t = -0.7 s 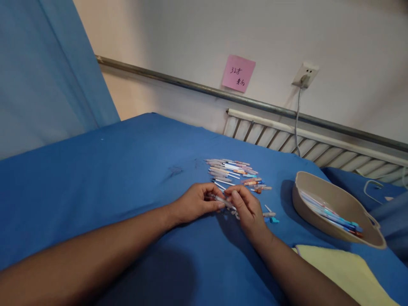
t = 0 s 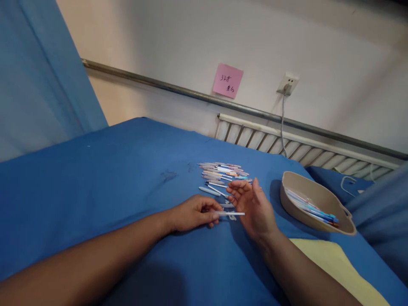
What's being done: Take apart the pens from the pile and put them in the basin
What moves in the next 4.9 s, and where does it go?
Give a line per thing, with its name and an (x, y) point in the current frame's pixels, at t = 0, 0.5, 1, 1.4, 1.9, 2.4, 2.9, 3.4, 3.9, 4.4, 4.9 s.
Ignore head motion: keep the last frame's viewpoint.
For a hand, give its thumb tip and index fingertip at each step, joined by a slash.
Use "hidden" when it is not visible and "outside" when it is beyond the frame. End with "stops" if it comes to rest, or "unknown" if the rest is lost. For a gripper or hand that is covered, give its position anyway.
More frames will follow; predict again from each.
translucent pinkish pen barrel: (220, 213) (210, 193) (209, 181) (211, 182) (210, 181) (208, 182) (211, 182) (211, 183) (216, 194) (217, 197) (215, 200)
thin white pen refill: (235, 213) (221, 185) (217, 174) (219, 175) (219, 175) (216, 175) (218, 175) (219, 177) (228, 192) (228, 196) (227, 203)
pinkish pen top section: (261, 212) (261, 212) (261, 212) (261, 212) (261, 212) (258, 214) (256, 216) (247, 206) (244, 192) (243, 197) (240, 205)
left hand: (223, 219)/(225, 217) (213, 192)/(214, 195) (210, 185)/(210, 186) (210, 185)/(211, 186) (211, 185)/(210, 187) (210, 184)/(210, 187) (212, 185)/(210, 188) (212, 185)/(211, 189) (218, 196)/(216, 197) (218, 200)/(218, 201) (221, 205)/(222, 204)
right hand: (257, 178)/(234, 184) (257, 178)/(252, 180) (226, 216)/(220, 215) (217, 226)/(210, 210) (234, 204)/(227, 200) (253, 214)/(247, 206) (262, 208)/(252, 202) (252, 208)/(249, 207) (248, 196)/(245, 195) (245, 200)/(241, 198) (237, 207)/(231, 206)

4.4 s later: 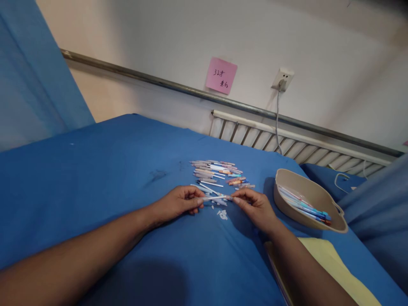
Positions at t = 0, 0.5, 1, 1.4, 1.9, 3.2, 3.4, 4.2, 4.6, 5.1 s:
pinkish pen top section: (232, 198) (229, 207) (227, 207) (229, 207) (228, 208) (231, 204) (231, 205) (232, 205) (229, 204) (228, 206)
right hand: (235, 201)/(232, 199) (226, 209)/(220, 208) (225, 208)/(221, 207) stops

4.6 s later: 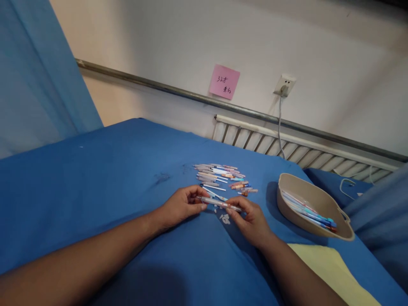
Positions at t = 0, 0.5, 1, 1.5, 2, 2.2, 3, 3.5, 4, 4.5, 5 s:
translucent pinkish pen barrel: (211, 201) (211, 204) (211, 201) (212, 205) (213, 203) (212, 201) (300, 190) hidden hidden hidden hidden
pinkish pen top section: (233, 207) (233, 208) (233, 208) (232, 210) (232, 207) (231, 205) (312, 196) hidden hidden hidden hidden
left hand: (209, 208)/(208, 199) (210, 206)/(207, 202) (209, 206)/(209, 197) (207, 207)/(206, 203) (210, 201)/(208, 202) (210, 203)/(209, 200) (210, 198)/(209, 195) (209, 199)/(208, 197) (198, 185)/(197, 183) (200, 189)/(200, 187) (196, 185)/(196, 183)
right hand: (229, 210)/(225, 207) (230, 211)/(226, 208) (229, 210)/(226, 208) (228, 213)/(225, 210) (227, 209)/(225, 207) (226, 208)/(224, 206) (308, 193)/(308, 195) (296, 186)/(292, 185) (234, 197)/(231, 195) (226, 202)/(222, 200) (228, 196)/(224, 192)

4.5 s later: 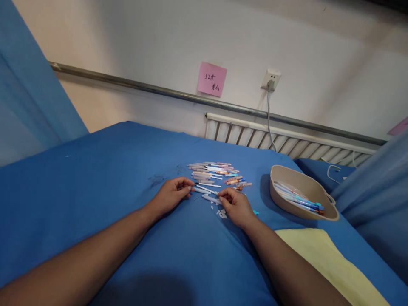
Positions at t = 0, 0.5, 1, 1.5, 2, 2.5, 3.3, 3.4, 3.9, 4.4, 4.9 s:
light blue pen barrel: (201, 190) (201, 190) (200, 190) (200, 193) (199, 190) (200, 186) (197, 183) (197, 183) (197, 182) (197, 189) (199, 186)
thin white pen refill: (210, 190) (210, 185) (210, 188) (207, 191) (212, 192) (210, 189) (222, 179) (221, 179) (221, 181) (211, 190) (216, 186)
left hand: (195, 188)/(195, 186) (191, 185)/(191, 183) (192, 193)/(197, 188) (194, 195)/(195, 194) (195, 191)/(199, 191) (195, 188)/(197, 188) (190, 185)/(193, 185) (190, 185)/(193, 185) (189, 184)/(192, 184) (198, 192)/(197, 185) (196, 189)/(197, 184)
right hand: (221, 198)/(218, 196) (223, 193)/(219, 189) (223, 192)/(218, 186) (218, 196)/(217, 195) (217, 195)/(216, 194) (218, 191)/(215, 191) (233, 179)/(231, 182) (233, 178)/(232, 181) (233, 180)/(232, 183) (217, 188)/(219, 191) (225, 184)/(225, 186)

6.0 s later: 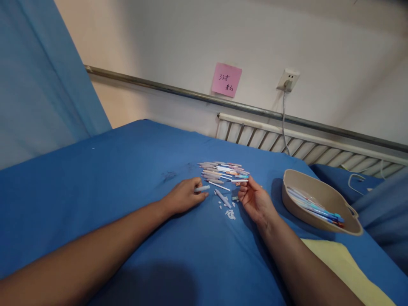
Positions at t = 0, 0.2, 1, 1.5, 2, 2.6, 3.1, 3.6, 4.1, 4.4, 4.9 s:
light blue pen barrel: (202, 189) (206, 190) (199, 176) (204, 183) (204, 184) (204, 183) (203, 180) (203, 186) (204, 188) (205, 188) (208, 196)
thin white pen refill: (240, 180) (238, 183) (230, 186) (228, 187) (226, 187) (219, 194) (221, 190) (229, 183) (227, 185) (225, 188) (223, 195)
left hand: (207, 195)/(202, 193) (208, 200)/(208, 196) (206, 182)/(203, 187) (210, 192)/(209, 190) (211, 192)/(209, 192) (212, 191)/(207, 194) (209, 187)/(212, 186) (208, 192)/(211, 191) (208, 193)/(212, 192) (207, 193)/(211, 193) (213, 203)/(216, 204)
right hand: (248, 176)/(246, 180) (246, 176)/(244, 182) (244, 177)/(240, 185) (240, 181)/(239, 184) (237, 182)/(237, 185) (222, 191)/(225, 196) (229, 189)/(229, 195) (238, 183)/(238, 188) (236, 185)/(236, 189) (234, 186)/(235, 191) (226, 191)/(226, 194)

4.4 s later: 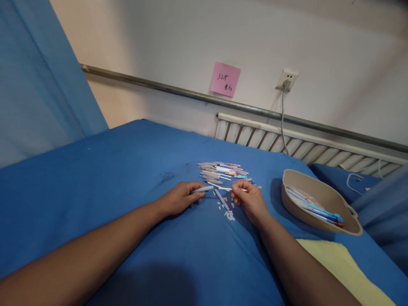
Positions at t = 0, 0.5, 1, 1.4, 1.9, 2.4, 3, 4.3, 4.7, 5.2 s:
light blue pen barrel: (203, 189) (207, 197) (215, 206) (213, 196) (204, 191) (202, 192) (200, 195) (211, 197) (213, 200) (204, 201)
thin white pen refill: (224, 189) (222, 196) (224, 202) (221, 189) (214, 178) (211, 178) (210, 179) (217, 195) hidden hidden
light blue pen top section: hidden hidden hidden hidden (239, 196) (239, 196) (237, 197) (224, 194) (227, 197) (225, 200)
left hand: (206, 194)/(210, 194) (211, 204)/(215, 205) (217, 207)/(213, 215) (214, 198)/(215, 203) (209, 188)/(211, 193) (208, 187)/(211, 192) (207, 187)/(210, 192) (214, 201)/(212, 203) (214, 201)/(213, 206) (214, 205)/(212, 205)
right hand: (233, 187)/(234, 191) (225, 192)/(226, 195) (235, 190)/(214, 187) (249, 174)/(236, 176) (256, 183)/(255, 182) (253, 184)/(251, 182) (240, 199)/(237, 195) (230, 192)/(227, 194) (226, 199)/(222, 198) (222, 203)/(219, 201)

